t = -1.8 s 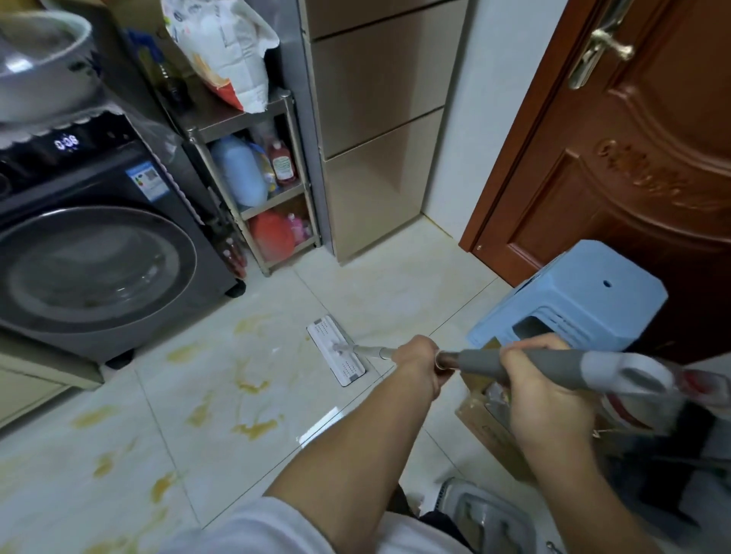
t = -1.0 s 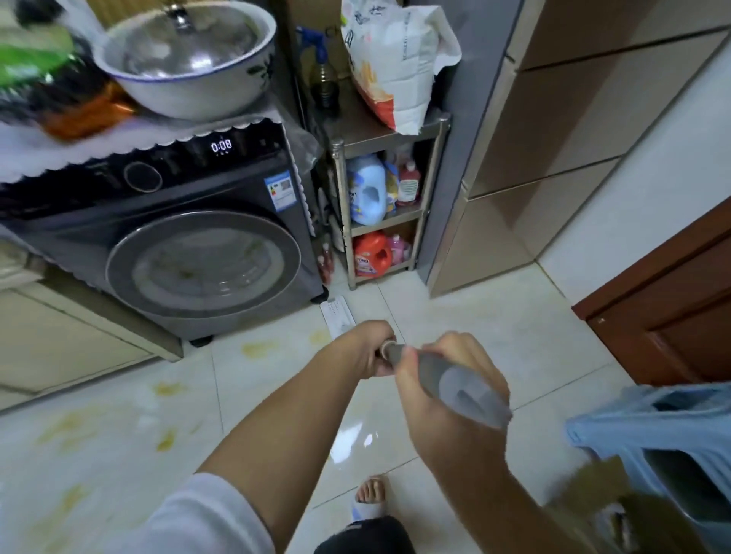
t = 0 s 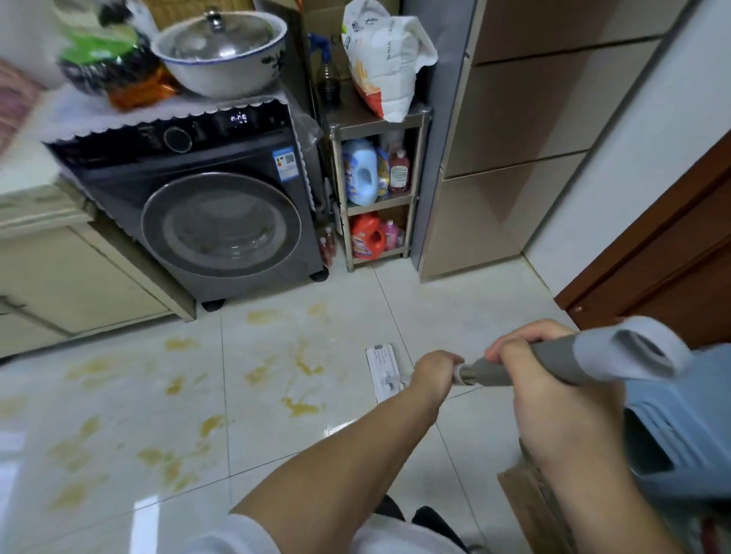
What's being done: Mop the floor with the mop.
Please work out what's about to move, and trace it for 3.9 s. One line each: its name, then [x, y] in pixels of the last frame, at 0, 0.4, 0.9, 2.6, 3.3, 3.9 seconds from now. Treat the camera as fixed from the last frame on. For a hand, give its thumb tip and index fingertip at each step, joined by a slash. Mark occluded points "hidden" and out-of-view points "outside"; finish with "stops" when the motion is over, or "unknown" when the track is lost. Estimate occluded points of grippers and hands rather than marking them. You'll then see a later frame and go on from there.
flat mop with grey handle: [463, 374] [443, 385] [231, 408] [486, 256] [226, 299] [288, 237]
left hand: [455, 361]/[465, 360] [453, 377]/[448, 384] [310, 401]/[302, 409] [487, 285]/[481, 293] [256, 323]/[252, 327] [308, 266]/[306, 268]
right hand: [499, 349]/[495, 355] [496, 324]/[495, 348] [132, 356]/[105, 412] [554, 94]/[556, 146] [237, 220]/[240, 231] [285, 109]/[295, 121]

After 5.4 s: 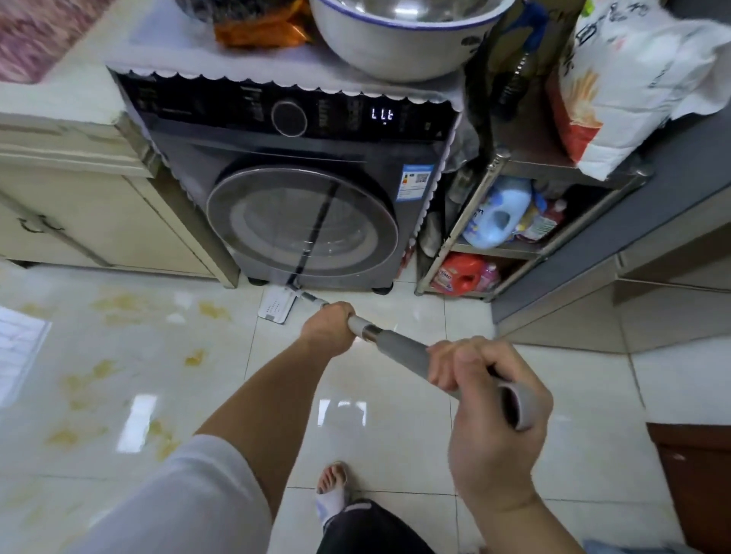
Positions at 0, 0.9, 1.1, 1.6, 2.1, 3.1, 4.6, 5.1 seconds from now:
flat mop with grey handle: [360, 327] outside outside [705, 500] outside outside [477, 369] outside
left hand: [345, 328]/[351, 322] outside/[684, 553] [722, 553]/[696, 550] [642, 500]/[627, 429] outside outside [440, 366]/[441, 360] outside

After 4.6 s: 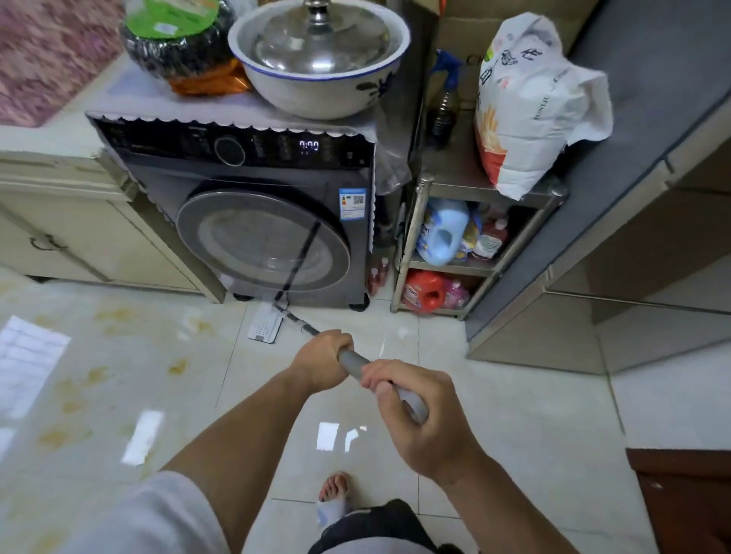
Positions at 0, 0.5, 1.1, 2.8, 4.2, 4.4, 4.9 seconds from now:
flat mop with grey handle: [347, 358] [656, 468] outside outside outside outside outside
left hand: [344, 363]/[346, 358] [607, 420]/[606, 419] outside outside outside outside outside
right hand: [382, 375]/[364, 375] outside outside outside outside outside outside

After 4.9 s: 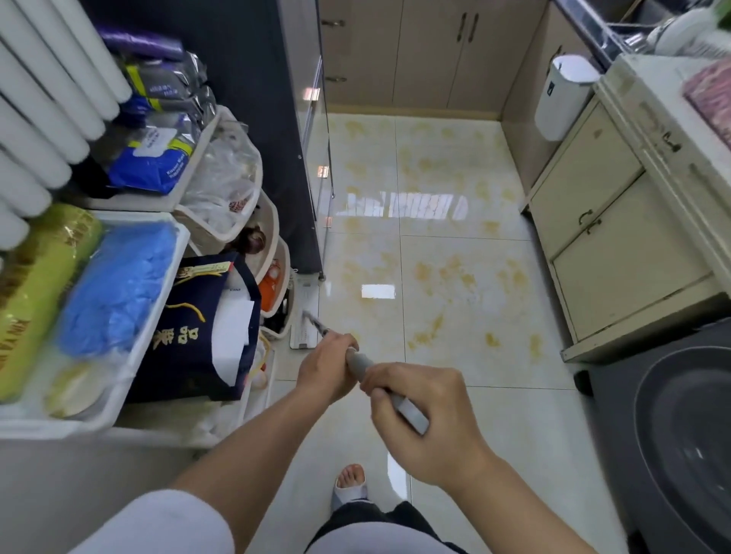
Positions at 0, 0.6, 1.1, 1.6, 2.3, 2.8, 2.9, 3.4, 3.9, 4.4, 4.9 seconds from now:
flat mop with grey handle: [354, 361] [637, 526] outside [538, 491] [405, 269] [511, 459] [526, 483] [461, 376] [400, 185] [399, 169] [373, 185]
left hand: [353, 355]/[357, 356] [564, 465]/[553, 462] outside [489, 457]/[495, 454] [408, 282]/[403, 290] [485, 437]/[488, 446] [492, 455]/[493, 465] [442, 374]/[449, 379] [400, 206]/[398, 213] [406, 214]/[407, 217] [370, 209]/[379, 210]
right hand: [376, 385]/[369, 395] outside outside outside [422, 244]/[429, 289] [661, 499]/outside outside [516, 391]/[524, 452] [412, 142]/[414, 175] [427, 69]/[433, 112] [386, 140]/[387, 174]

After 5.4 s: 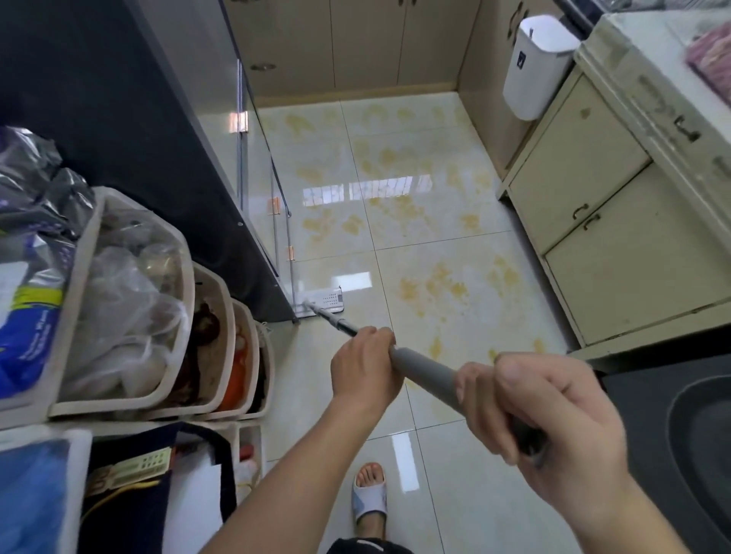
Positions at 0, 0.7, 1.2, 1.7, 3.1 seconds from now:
flat mop with grey handle: [397, 356] [382, 321] [382, 310] [443, 425] outside
left hand: [384, 355]/[392, 345] [370, 325]/[377, 318] [369, 309]/[376, 308] [417, 400]/[422, 392] outside
right hand: [493, 355]/[507, 442] [449, 306]/[454, 373] [450, 276]/[454, 345] [551, 465]/[568, 551] unknown

